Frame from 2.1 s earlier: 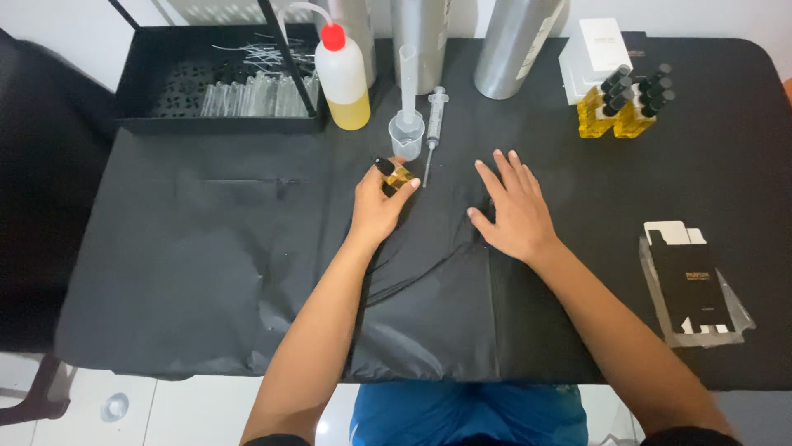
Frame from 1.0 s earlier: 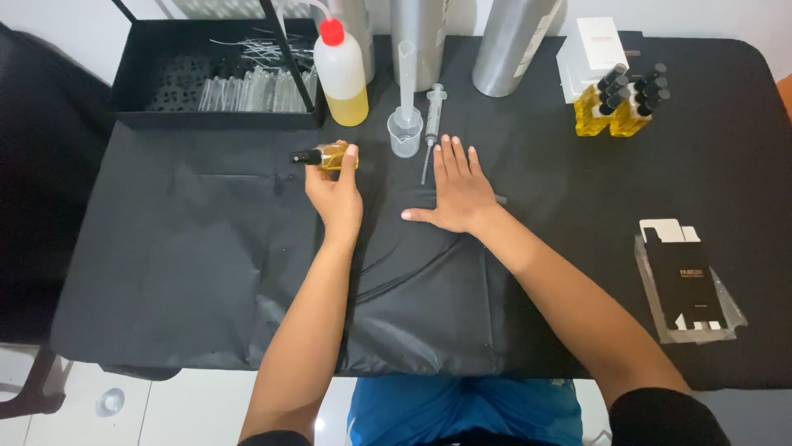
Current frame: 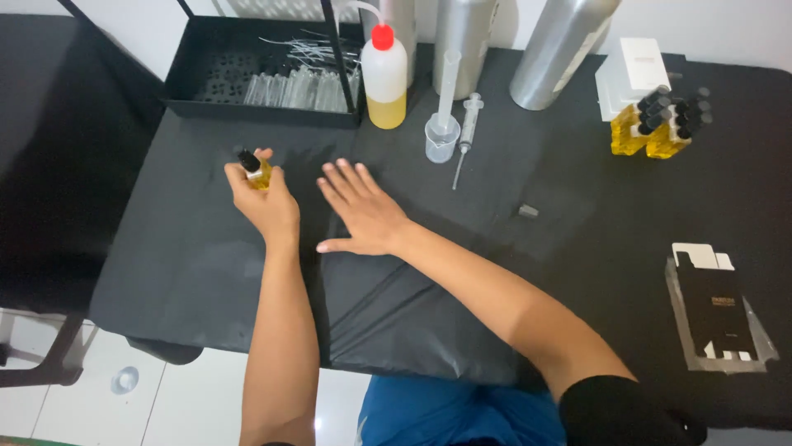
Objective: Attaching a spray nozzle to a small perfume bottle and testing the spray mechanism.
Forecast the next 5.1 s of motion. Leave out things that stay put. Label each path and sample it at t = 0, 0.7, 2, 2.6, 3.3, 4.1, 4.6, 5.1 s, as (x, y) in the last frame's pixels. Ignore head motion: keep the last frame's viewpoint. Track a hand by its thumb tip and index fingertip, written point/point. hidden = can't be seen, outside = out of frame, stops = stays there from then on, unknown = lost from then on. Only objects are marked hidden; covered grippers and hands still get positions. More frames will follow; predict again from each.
small perfume spray bottle with yellow liquid: (257, 172) (252, 178) (487, 217) (500, 227) stops
small translucent grey nozzle cap: (528, 211) (528, 211) (530, 228) (541, 215) stops
left hand: (271, 173)/(259, 170) (270, 175)/(258, 169) (498, 224)/(490, 212) (506, 238)/(497, 229) (504, 241)/(497, 234) (504, 235)/(502, 221) (506, 235)/(501, 223) (511, 237)/(504, 226)
right hand: (319, 253)/(321, 183) (341, 247)/(361, 187) (515, 229)/(529, 220) (540, 221)/(555, 206) (544, 217)/(552, 208) (541, 222)/(537, 194) (546, 220)/(537, 190) (544, 220)/(542, 197)

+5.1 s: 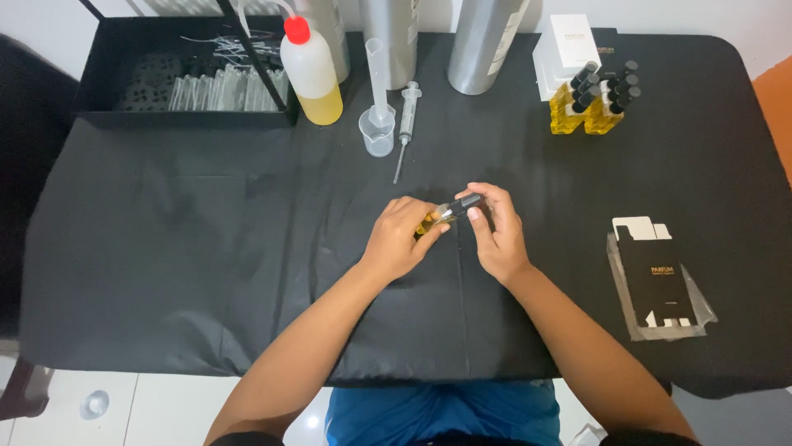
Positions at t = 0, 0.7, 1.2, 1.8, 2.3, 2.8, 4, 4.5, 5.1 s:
small perfume spray bottle with yellow liquid: (436, 218) (435, 220) (431, 221) (424, 223) (433, 226) (436, 230) (432, 222) (426, 223) (422, 227)
small translucent grey nozzle cap: (470, 201) (467, 202) (455, 201) (449, 204) (457, 211) (458, 219) (450, 212) (442, 211) (441, 214)
left hand: (445, 227)/(438, 216) (444, 231)/(437, 218) (444, 230)/(437, 216) (438, 227)/(433, 210) (446, 231)/(441, 219) (450, 236)/(442, 227) (449, 238)/(437, 220) (442, 231)/(430, 229) (440, 230)/(423, 235)
right hand: (475, 207)/(471, 183) (466, 205)/(467, 181) (450, 216)/(456, 184) (440, 222)/(449, 184) (445, 227)/(461, 191) (447, 233)/(463, 200) (450, 221)/(448, 202) (443, 219)/(441, 199) (445, 218)/(437, 196)

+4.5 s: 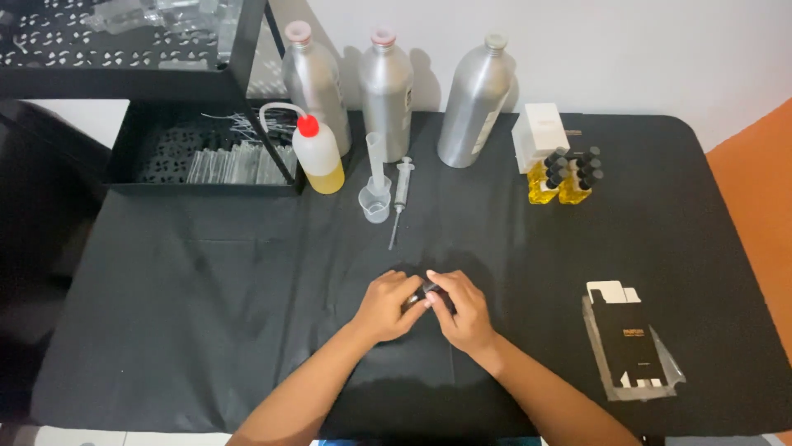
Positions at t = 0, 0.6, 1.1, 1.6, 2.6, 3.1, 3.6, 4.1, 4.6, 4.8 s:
right hand: (432, 293)/(430, 275) (434, 293)/(426, 273) (434, 295)/(430, 287) (439, 294)/(433, 279) (446, 289)/(440, 275) (443, 289)/(435, 281) (436, 289)/(437, 290) (439, 287)/(436, 290) (439, 288)/(441, 296) (443, 283)/(448, 299)

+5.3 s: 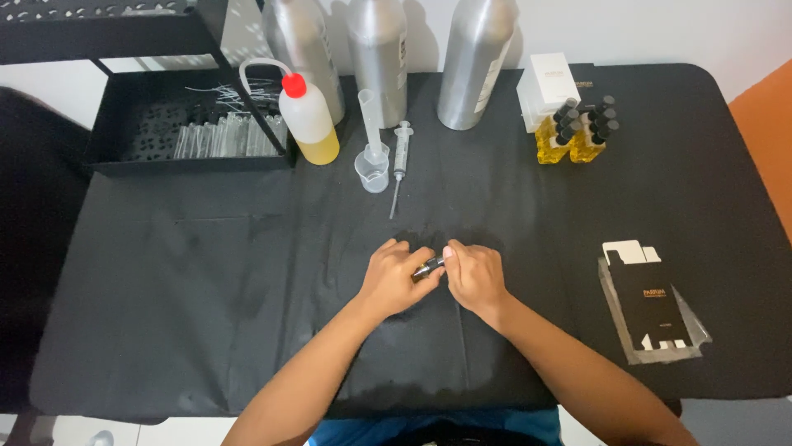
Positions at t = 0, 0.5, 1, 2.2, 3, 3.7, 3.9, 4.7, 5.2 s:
small perfume spray bottle with yellow liquid: (423, 270) (426, 279) (424, 265) (549, 180) (563, 163) stops
small translucent grey nozzle cap: (439, 261) (440, 268) (444, 248) (577, 163) (576, 147) (572, 146) (568, 145) (574, 139) (575, 138)
left hand: (441, 269)/(431, 264) (444, 275)/(432, 269) (437, 263)/(430, 252) (432, 260)/(429, 223) (430, 252)/(436, 236) (427, 247)/(436, 233) (429, 248)/(437, 232) (426, 249)/(439, 238) (431, 250)/(439, 240)
right hand: (451, 246)/(455, 271) (452, 253)/(453, 277) (446, 253)/(442, 243) (565, 163)/(572, 159) (543, 168)/(581, 150) (549, 172)/(573, 171) (546, 171)/(563, 174) (522, 179)/(533, 174) (521, 179)/(543, 151)

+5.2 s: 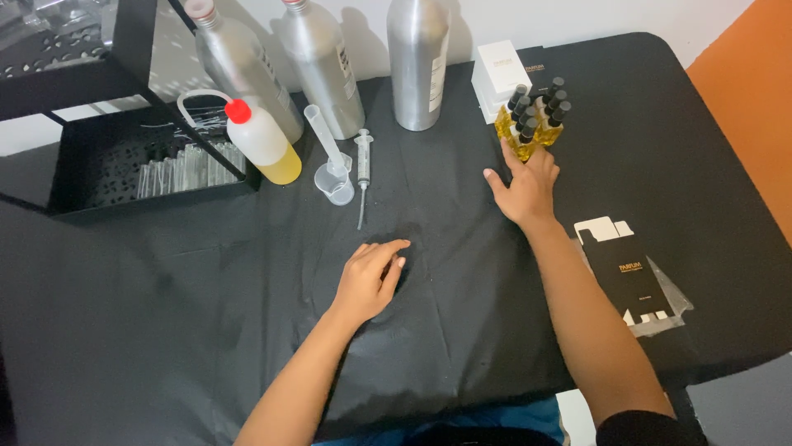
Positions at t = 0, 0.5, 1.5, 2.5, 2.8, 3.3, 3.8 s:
small translucent grey nozzle cap: (532, 124) (508, 129) (538, 119) (531, 124) (531, 131) stops

